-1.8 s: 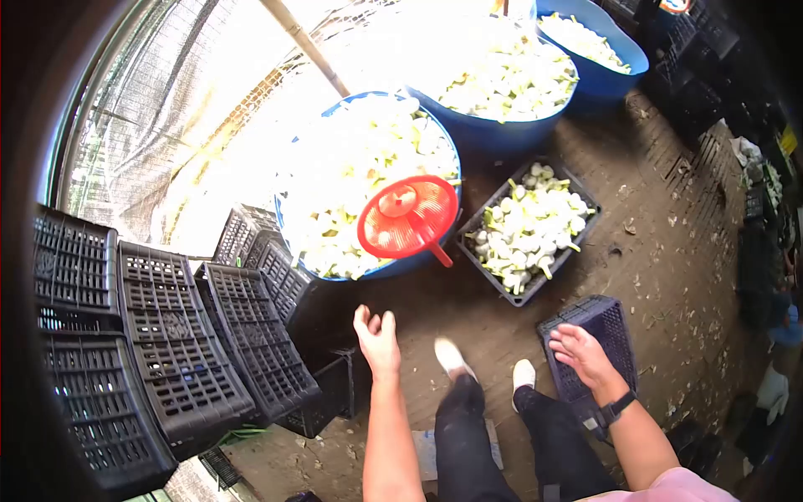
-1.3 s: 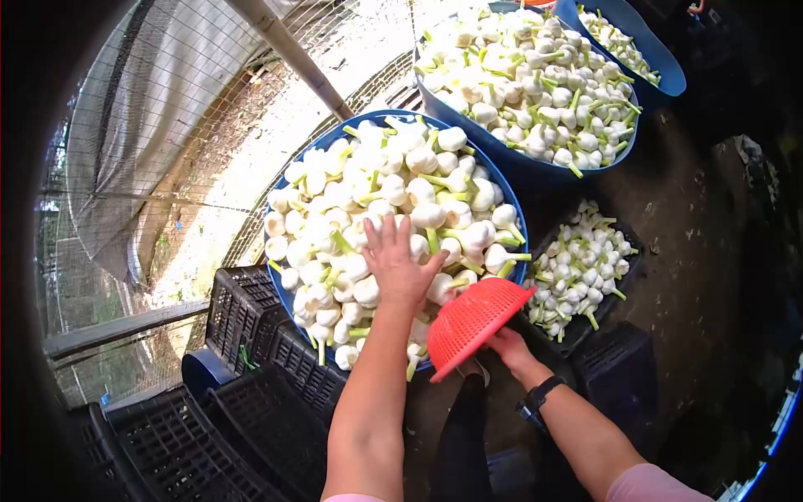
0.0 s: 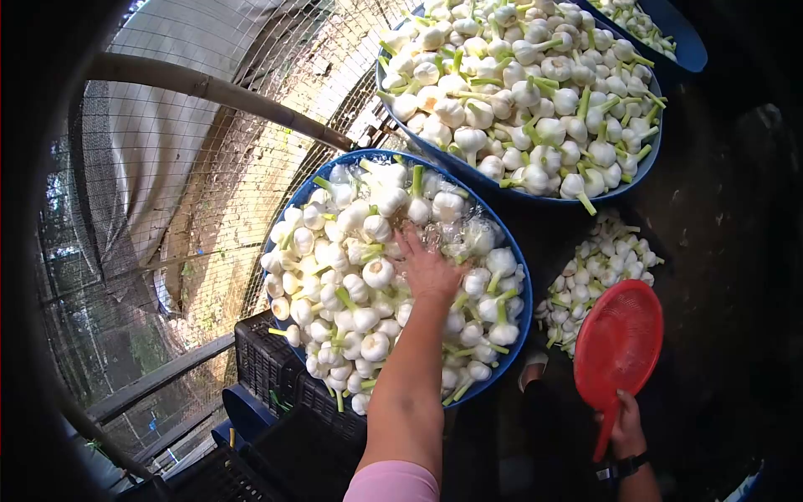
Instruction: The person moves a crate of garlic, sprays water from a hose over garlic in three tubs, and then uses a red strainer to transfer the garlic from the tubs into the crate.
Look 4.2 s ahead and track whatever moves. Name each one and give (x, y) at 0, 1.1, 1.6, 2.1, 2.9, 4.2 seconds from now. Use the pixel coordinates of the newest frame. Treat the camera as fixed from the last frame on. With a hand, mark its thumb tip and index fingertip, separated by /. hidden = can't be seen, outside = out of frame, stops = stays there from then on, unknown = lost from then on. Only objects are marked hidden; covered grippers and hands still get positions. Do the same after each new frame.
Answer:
red plastic strainer: (619, 345) (557, 388) (591, 392) (610, 396) (645, 399) (632, 413)
left hand: (468, 264)/(431, 231) (386, 313)/(345, 291) (365, 338)/(336, 322) (444, 348)/(415, 326) (422, 403)/(422, 405) (430, 418)/(426, 419)
right hand: (622, 390)/(610, 381) (579, 427)/(574, 416) (607, 431)/(604, 420) (620, 434)/(615, 426) (649, 433)/(641, 427) (637, 446)/(630, 441)

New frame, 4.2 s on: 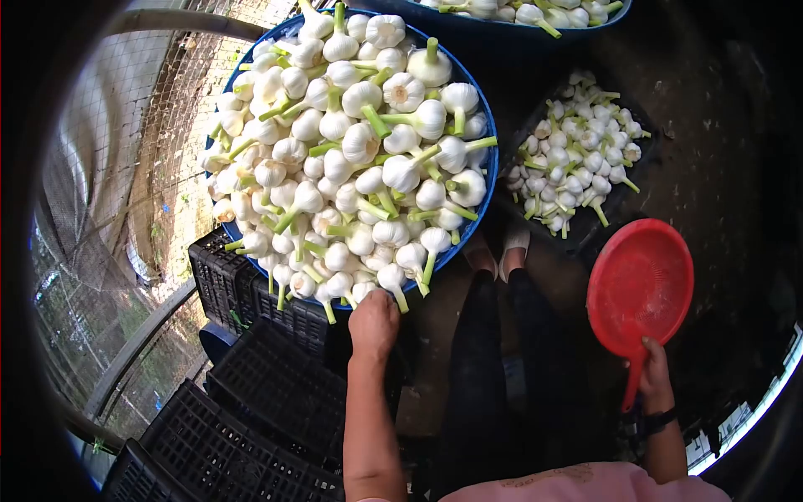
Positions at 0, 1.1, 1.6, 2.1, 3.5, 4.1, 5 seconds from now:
red plastic strainer: (640, 290) (685, 347) (640, 389) (668, 381) (747, 134) (611, 79) (609, 158)
empty purple crate: hidden (668, 286) (662, 291) (677, 287) (661, 53) stops
black crate of garlic: (577, 156) (577, 156) (577, 156) (577, 156) (567, 159) (564, 165) (571, 231)
left hand: (391, 302)/(386, 304) (514, 179)/(499, 152) (646, 266)/(637, 239) (665, 262)/(666, 251) (607, 217)/(592, 224) (540, 226)/(531, 235) (546, 285)/(537, 290)
right hand: (646, 337)/(636, 330) (676, 369)/(665, 363) (634, 407)/(625, 401) (663, 401)/(656, 397) (763, 156)/(752, 150) (645, 100)/(639, 103) (634, 172)/(630, 175)

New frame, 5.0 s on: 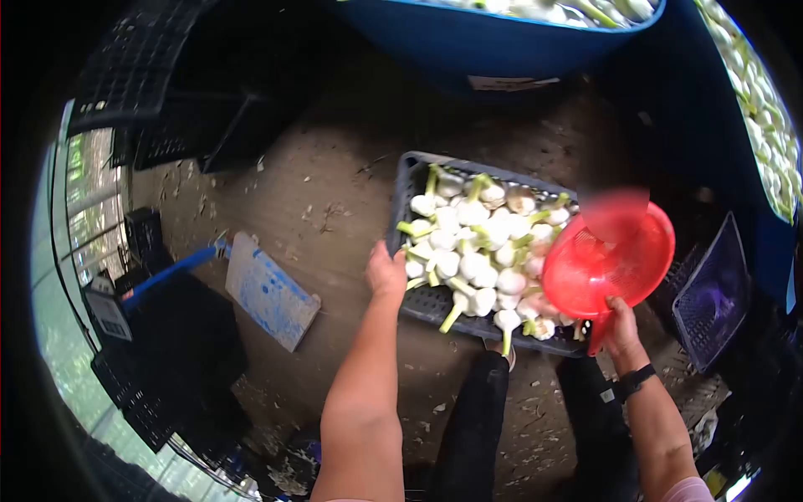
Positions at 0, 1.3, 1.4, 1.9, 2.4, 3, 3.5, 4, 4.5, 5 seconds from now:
red plastic strainer: (609, 259) (475, 150) (467, 152) (608, 298) (778, 247) (757, 170) (754, 168) (755, 135) (726, 365) (702, 329)
black crate of garlic: (492, 251) (316, 146) (330, 128) stops
left hand: (402, 253)/(388, 245) (247, 159)/(236, 151) (244, 157)/(230, 150) (515, 265)/(494, 215) unknown
right hand: (610, 298)/(602, 294) (446, 184)/(437, 179) (441, 183)/(434, 178) (695, 392)/(683, 368) unknown

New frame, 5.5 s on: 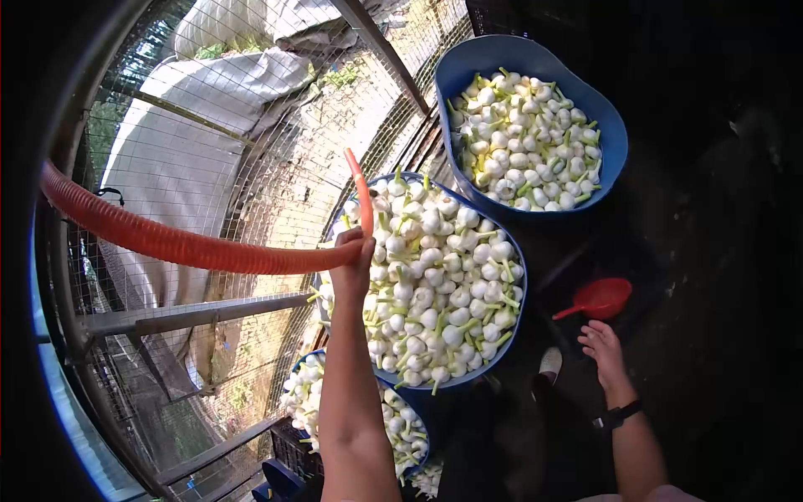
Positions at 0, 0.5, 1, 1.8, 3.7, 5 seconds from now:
orange ribbed hose: (201, 252) (161, 284) (174, 261) (529, 151) hidden (134, 438)
left hand: (373, 245)/(366, 241) (450, 411)/(432, 396) (386, 457)/(396, 432) (453, 359)/(455, 361) unknown
right hand: (588, 335)/(589, 324) (447, 350)/(431, 353) (438, 381)/(430, 390) outside/(459, 470) unknown

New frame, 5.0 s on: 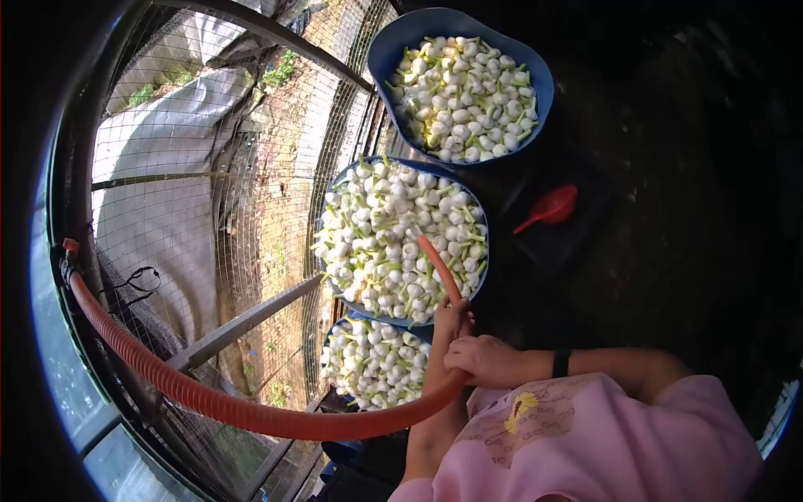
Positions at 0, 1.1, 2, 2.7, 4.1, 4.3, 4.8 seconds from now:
orange ribbed hose: (251, 418) (265, 405) (261, 409) (268, 409) (271, 395) (273, 392) (268, 399)
left hand: (466, 297)/(459, 295) (488, 319)/(488, 319) (458, 292)/(454, 291) (478, 290)/(477, 291) (535, 258)/(532, 248) (529, 265)/(527, 261) (513, 237)/(510, 232)
right hand: (461, 376)/(458, 369) (474, 394)/(463, 385) (462, 375)/(459, 369) (477, 378)/(470, 370) (506, 362)/(502, 351) (504, 368)/(501, 355) (498, 350)/(497, 343)

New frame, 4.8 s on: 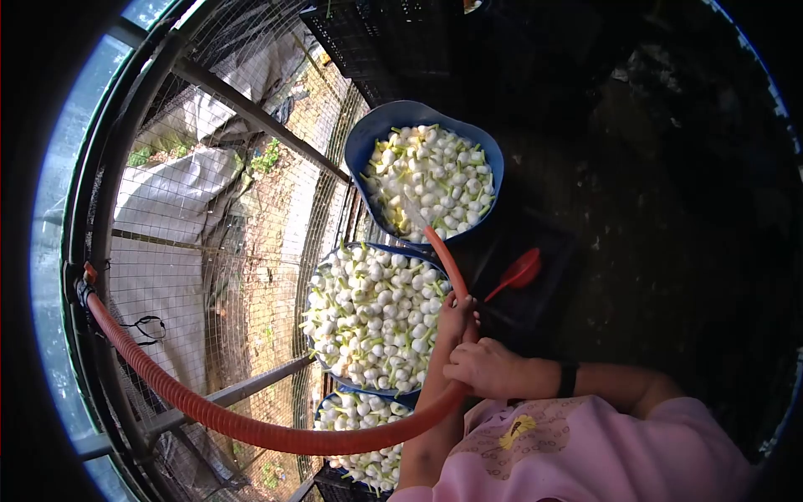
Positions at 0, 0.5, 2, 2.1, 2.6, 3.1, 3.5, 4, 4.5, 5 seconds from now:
orange ribbed hose: (263, 435) (271, 429) (353, 346) (341, 372) (322, 427) (346, 431) (350, 430) (366, 342) (386, 295) (366, 280)
left hand: (470, 295)/(469, 292) (507, 306)/(505, 300) (434, 479)/(438, 478) (427, 494)/(431, 493) outside outside outside (428, 441)/(433, 439) (455, 392)/(458, 393) (454, 377)/(463, 380)
right hand: (462, 383)/(459, 377) (477, 390)/(475, 382) outside outside outside outside outside (440, 487)/(432, 484) (458, 451)/(449, 448) (458, 437)/(448, 435)

